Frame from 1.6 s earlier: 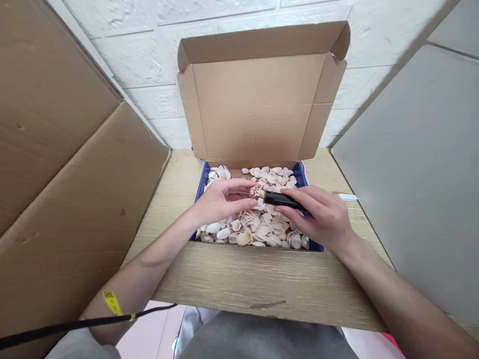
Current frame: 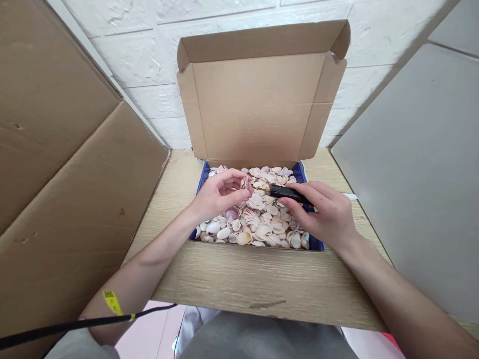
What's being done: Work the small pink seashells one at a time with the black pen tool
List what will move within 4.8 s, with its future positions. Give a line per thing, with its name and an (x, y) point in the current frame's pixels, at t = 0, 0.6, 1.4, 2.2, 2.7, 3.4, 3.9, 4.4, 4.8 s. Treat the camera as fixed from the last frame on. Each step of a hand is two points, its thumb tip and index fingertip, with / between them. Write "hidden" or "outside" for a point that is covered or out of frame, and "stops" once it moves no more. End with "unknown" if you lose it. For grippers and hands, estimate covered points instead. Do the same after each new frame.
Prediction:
left hand: (253, 194)/(250, 183) (257, 198)/(258, 184) (257, 199)/(258, 192) (258, 197)/(256, 190) (257, 197)/(256, 189) stops

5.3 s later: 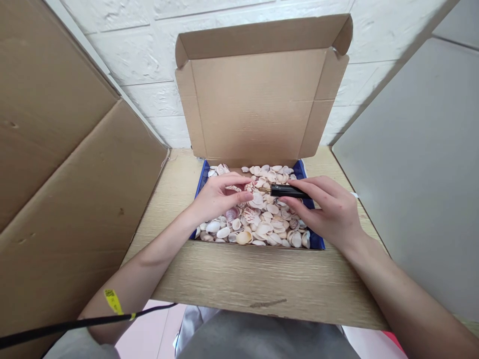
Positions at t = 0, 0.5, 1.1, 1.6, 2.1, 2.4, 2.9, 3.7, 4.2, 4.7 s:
black pen tool: (288, 191) (288, 192) (287, 192) (287, 191) (287, 191) (283, 197) (279, 203) (282, 199) (282, 198) (289, 191)
small pink seashell: (250, 187) (247, 185) (247, 185) (249, 186) (251, 189) (251, 191) (253, 195) (258, 196) (252, 194) (244, 182)
left hand: (255, 197)/(257, 185) (252, 191)/(258, 182) (250, 189)/(259, 178) (252, 191)/(258, 179) (254, 196)/(260, 181) (256, 198)/(260, 182) (258, 195)/(261, 189) (256, 198)/(259, 194) (257, 201)/(259, 193) (248, 184)/(251, 178)
right hand: (284, 198)/(286, 184) (282, 199)/(284, 186) (282, 199)/(287, 186) (284, 198)/(286, 185) (284, 197)/(284, 183) (278, 203)/(279, 191) (274, 209)/(276, 197) (277, 206)/(279, 193) (277, 204)/(281, 193) (284, 196)/(286, 185)

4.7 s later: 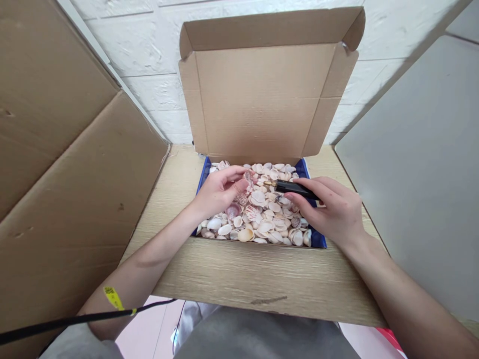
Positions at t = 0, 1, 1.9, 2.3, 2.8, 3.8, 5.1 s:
small pink seashell: (248, 178) (252, 182) (255, 187) (253, 183) (252, 183) (255, 187) (256, 195)
left hand: (253, 180)/(254, 175) (256, 186)/(259, 175) (259, 196)/(263, 186) (258, 190)/(262, 179) (256, 188)/(260, 177) (259, 191)/(263, 186) (261, 207)/(262, 198)

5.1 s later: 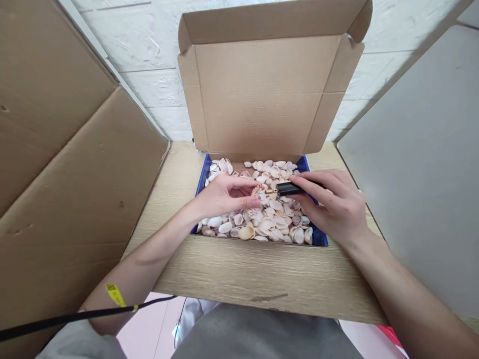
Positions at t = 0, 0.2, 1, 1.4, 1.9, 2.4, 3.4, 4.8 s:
black pen tool: (294, 188) (292, 188) (290, 193) (290, 194) (286, 197) (286, 197) (288, 194) (292, 188)
small pink seashell: (257, 192) (256, 188) (259, 192) (258, 197) (260, 194) (260, 195) (263, 189) (252, 181)
left hand: (262, 205)/(263, 196) (262, 202)/(265, 186) (265, 206)/(267, 196) (263, 212)/(267, 197) (264, 206)/(270, 188) (265, 207)/(270, 193) (262, 193)/(264, 186) (253, 178)/(264, 174)
right hand: (294, 191)/(289, 180) (289, 195)/(284, 179) (289, 197)/(283, 183) (290, 195)/(285, 185) (281, 203)/(278, 188) (280, 203)/(279, 188) (283, 200)/(283, 186) (286, 194)/(287, 181)

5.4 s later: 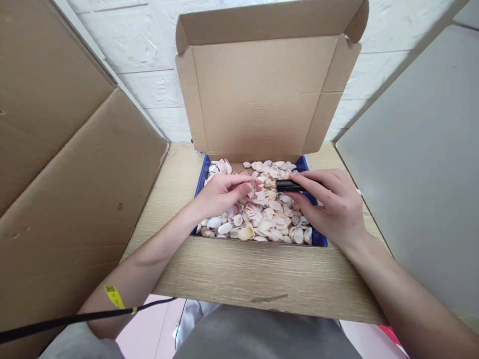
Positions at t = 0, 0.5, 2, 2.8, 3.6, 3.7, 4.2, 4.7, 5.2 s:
left hand: (258, 185)/(263, 186) (257, 186)/(263, 176) (260, 195)/(264, 190) (259, 190)/(262, 185) (259, 190)/(262, 182) (259, 190)/(263, 182) (259, 192)/(262, 185) (260, 194)/(262, 190) (259, 190)/(262, 181)

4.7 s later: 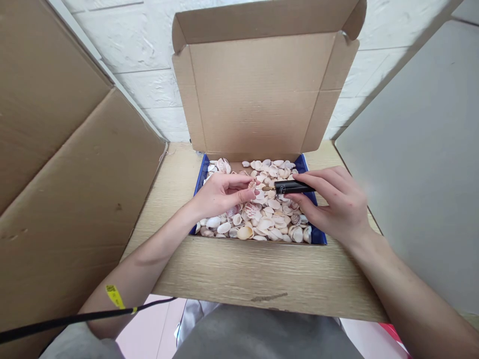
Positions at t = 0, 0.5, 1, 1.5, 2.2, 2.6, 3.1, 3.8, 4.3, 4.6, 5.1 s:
black pen tool: (293, 186) (292, 190) (291, 188) (292, 187) (284, 196) stops
small pink seashell: (254, 185) (252, 182) (253, 185) (253, 186) (258, 191) stops
right hand: (288, 192)/(289, 178) (286, 195)/(287, 186) (289, 194)/(288, 181) (289, 193)/(289, 179) (279, 202)/(281, 191) (279, 202)/(281, 191) (279, 203)/(281, 191) (279, 203)/(280, 191) (279, 203)/(280, 192) (279, 203)/(280, 192) (281, 199)/(283, 188)

